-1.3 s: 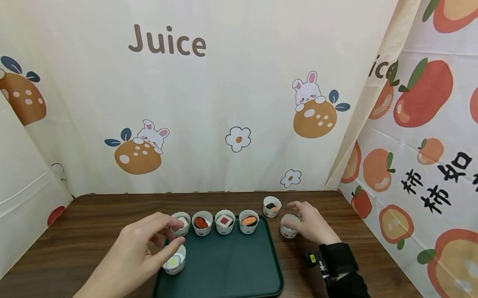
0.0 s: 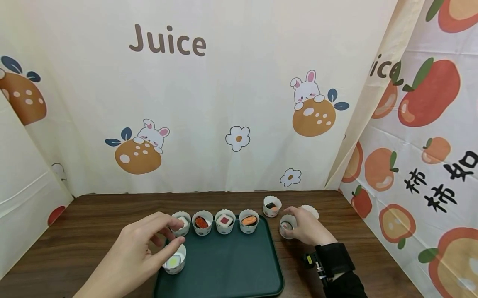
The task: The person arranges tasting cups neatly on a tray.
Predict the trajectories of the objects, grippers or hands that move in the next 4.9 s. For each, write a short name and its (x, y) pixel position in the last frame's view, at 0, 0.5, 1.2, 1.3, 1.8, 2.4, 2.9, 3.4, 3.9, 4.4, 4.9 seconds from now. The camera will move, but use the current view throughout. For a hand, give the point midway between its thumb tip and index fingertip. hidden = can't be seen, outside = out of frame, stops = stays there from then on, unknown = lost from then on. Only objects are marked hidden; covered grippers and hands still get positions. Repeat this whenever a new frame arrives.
white paper cup with round sushi roll: (288, 227) (287, 227) (287, 228) (288, 227) (289, 223) (283, 219) (275, 221) (263, 228) (256, 233) (249, 234) (234, 231)
left hand: (182, 239) (183, 240) (182, 239) (183, 239) (187, 239) (204, 231) (226, 232) (240, 232) (245, 236) (241, 236) (238, 235)
right hand: (283, 224) (284, 226) (285, 228) (285, 228) (285, 224) (278, 218) (268, 222) (256, 230) (246, 235) (245, 235) (242, 236)

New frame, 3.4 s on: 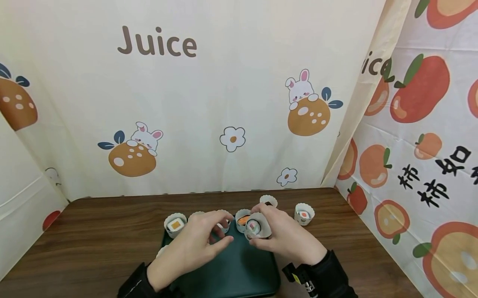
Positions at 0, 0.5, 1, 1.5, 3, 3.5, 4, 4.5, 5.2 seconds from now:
white paper cup with round sushi roll: (258, 228) (250, 233) (244, 234) (228, 232) (202, 246) (200, 249) (200, 250) stops
left hand: (234, 233) (240, 236) (235, 236) (233, 235) (208, 251) (205, 255) (204, 256) (204, 257) (204, 245)
right hand: (251, 230) (241, 235) (240, 236) (237, 236) (238, 243) (241, 241) (243, 239) (248, 236) (262, 226)

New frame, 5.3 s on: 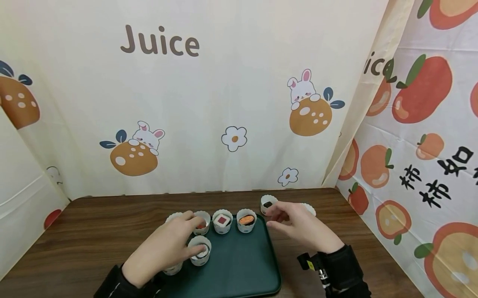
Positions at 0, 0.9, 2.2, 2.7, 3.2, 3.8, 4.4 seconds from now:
white paper cup with square orange-centered sushi: (306, 213) (306, 213) (301, 214) (297, 208) (279, 212) (257, 224) (242, 237)
left hand: (205, 242) (193, 225) (192, 226) (194, 228) (205, 233) (220, 237) (228, 239)
right hand: (267, 224) (296, 209) (301, 215) (294, 211) (275, 213) (252, 228) (235, 242)

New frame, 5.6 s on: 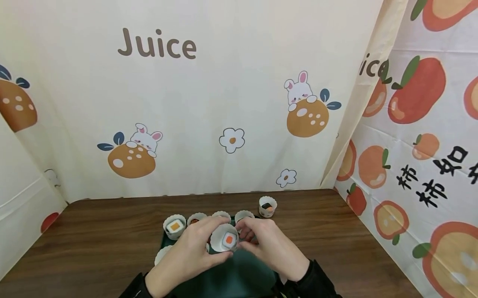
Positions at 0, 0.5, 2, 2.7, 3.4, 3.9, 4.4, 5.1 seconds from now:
left hand: (232, 240) (234, 245) (226, 242) (200, 220) (189, 218) (190, 224) (189, 225) (186, 222)
right hand: (235, 243) (244, 236) (262, 220) (269, 218) (271, 210) (269, 205) stops

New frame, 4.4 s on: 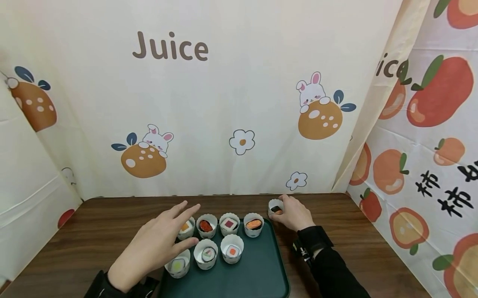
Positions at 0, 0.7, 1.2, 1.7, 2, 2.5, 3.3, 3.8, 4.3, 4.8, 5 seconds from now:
white paper cup with seaweed-banded salmon sushi: (276, 209) (278, 209) (280, 206) (281, 214) (280, 220) (273, 227) (264, 238) (262, 239) (257, 236) (258, 238) (260, 239)
left hand: (198, 226) (195, 223) (195, 223) (198, 222) (201, 222) (209, 226) (246, 238) (254, 240) (257, 236) (263, 237) (264, 239)
right hand: (276, 208) (277, 209) (280, 208) (278, 213) (276, 219) (268, 229) (255, 239) (256, 243) (261, 238) (272, 238) (276, 233)

